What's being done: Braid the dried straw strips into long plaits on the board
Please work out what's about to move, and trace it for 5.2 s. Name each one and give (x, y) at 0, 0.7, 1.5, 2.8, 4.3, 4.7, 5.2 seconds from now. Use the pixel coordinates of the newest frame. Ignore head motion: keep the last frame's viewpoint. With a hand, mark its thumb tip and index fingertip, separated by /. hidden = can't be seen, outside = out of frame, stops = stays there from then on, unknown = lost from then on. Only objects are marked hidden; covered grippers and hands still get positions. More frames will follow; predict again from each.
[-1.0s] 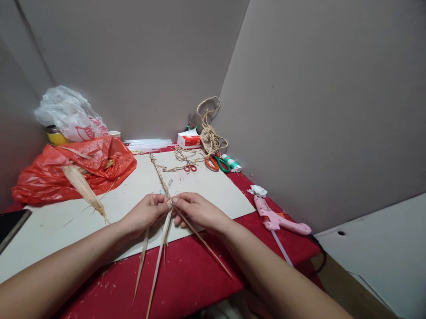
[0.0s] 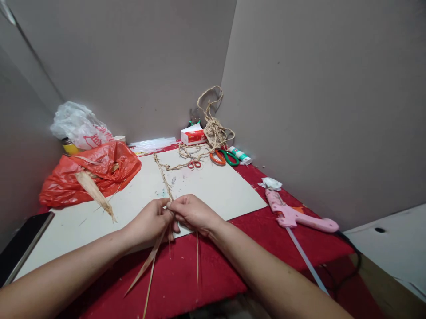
left hand: (180, 215)/(181, 213) (175, 209)/(175, 213) (178, 203)/(172, 212) (174, 205)/(171, 210) (172, 208)/(175, 205) (171, 209)/(175, 217) (175, 209)/(171, 219)
right hand: (169, 209)/(178, 218) (172, 208)/(176, 216) (177, 209)/(183, 217) (170, 203)/(168, 213) (169, 211)/(173, 217) (174, 210)/(174, 220) (180, 213)/(181, 222)

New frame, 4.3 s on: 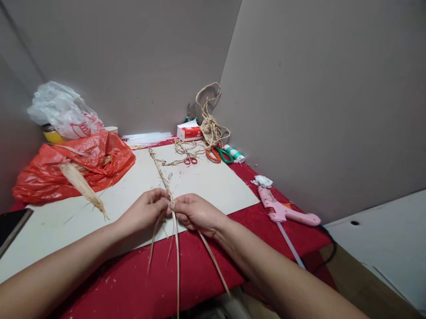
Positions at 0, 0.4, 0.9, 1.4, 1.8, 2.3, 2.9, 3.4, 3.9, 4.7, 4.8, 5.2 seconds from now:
left hand: (171, 204)/(173, 201) (169, 205)/(173, 214) (174, 204)/(169, 215) (178, 204)/(170, 212) (179, 205)/(173, 212) (172, 209)/(167, 220) (175, 255)/(176, 265) (174, 207)/(172, 214) (176, 207)/(169, 218) (180, 205)/(173, 215) (179, 203)/(173, 213) (177, 210)/(174, 221)
right hand: (168, 207)/(172, 214) (173, 206)/(173, 216) (180, 209)/(180, 218) (172, 247)/(183, 262) (172, 202)/(173, 214) (177, 209)/(177, 218) (172, 210)/(170, 217) (173, 208)/(173, 216) (176, 210)/(177, 220) (183, 205)/(183, 216) (179, 203)/(176, 211) (176, 209)/(181, 220)

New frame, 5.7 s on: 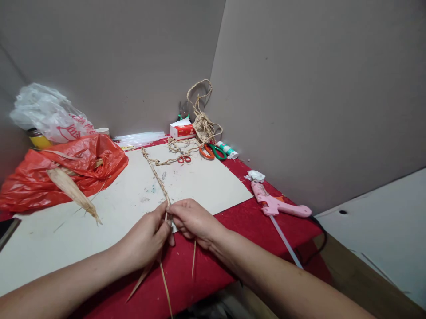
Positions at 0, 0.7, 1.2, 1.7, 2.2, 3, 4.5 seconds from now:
left hand: (176, 221)/(179, 222) (172, 212)/(171, 221) (170, 211)/(167, 222) (174, 210)/(168, 220) (175, 210)/(170, 220) (179, 224)/(179, 223) (171, 211)/(168, 224)
right hand: (169, 211)/(177, 222) (169, 213)/(170, 225) (178, 213)/(179, 224) (166, 240)/(178, 249) (168, 209)/(175, 223) (166, 216)/(167, 224) (171, 230)/(170, 240)

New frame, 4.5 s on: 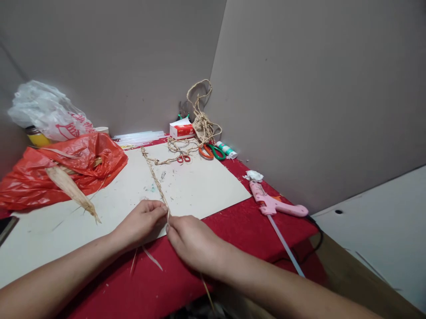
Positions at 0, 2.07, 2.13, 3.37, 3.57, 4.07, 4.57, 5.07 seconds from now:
braided straw plait with loose strands: (165, 201) (153, 136) (151, 133) (147, 140) (146, 141) (143, 143) (147, 143) (150, 136)
left hand: (170, 209)/(167, 222) (135, 154)/(134, 160) (136, 148)/(135, 153) (144, 139)/(143, 146) (143, 138)/(143, 145) (142, 144)/(143, 149) (145, 145)/(144, 150) (129, 139)/(128, 140)
right hand: (170, 229)/(169, 238) (168, 118)/(169, 120) (166, 118)/(167, 120) (151, 134)/(151, 140) (148, 137)/(148, 145) (146, 143)/(144, 142) (153, 139)/(152, 139) (169, 124)/(171, 126)

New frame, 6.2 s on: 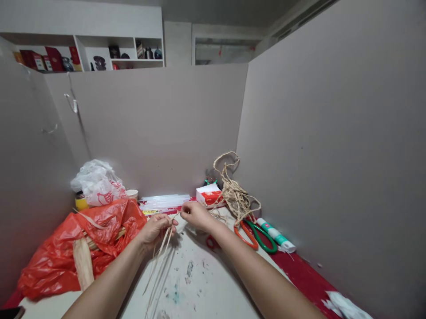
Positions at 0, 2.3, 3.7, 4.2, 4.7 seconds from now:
braided straw plait with loose strands: (175, 219) (177, 218) (182, 225) (182, 230) (189, 224)
left hand: (173, 223)/(169, 224) (174, 215)/(173, 216) (180, 233)/(180, 236) (179, 232)/(179, 238) (184, 240)/(182, 243)
right hand: (183, 215)/(182, 216) (183, 217)/(184, 219) (182, 225)/(189, 227) (187, 227)/(192, 228) (190, 212)/(198, 216)

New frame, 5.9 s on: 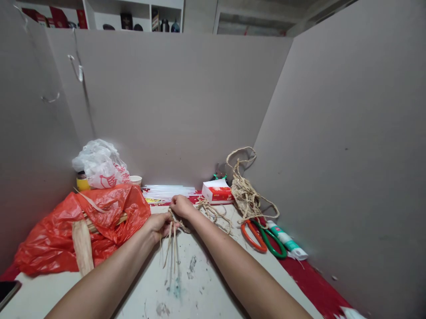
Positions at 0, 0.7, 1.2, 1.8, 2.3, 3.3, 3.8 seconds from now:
left hand: (175, 220)/(174, 216) (169, 221)/(172, 222) (169, 223)/(171, 225) (171, 224)/(168, 226) (171, 222)/(167, 224) (177, 229)/(175, 233) (170, 220)/(166, 227)
right hand: (173, 205)/(171, 206) (190, 218)/(186, 215) (170, 216)/(173, 229) (171, 219)/(174, 227) (170, 224)/(173, 228) (173, 224)/(178, 227) (174, 225)/(175, 227)

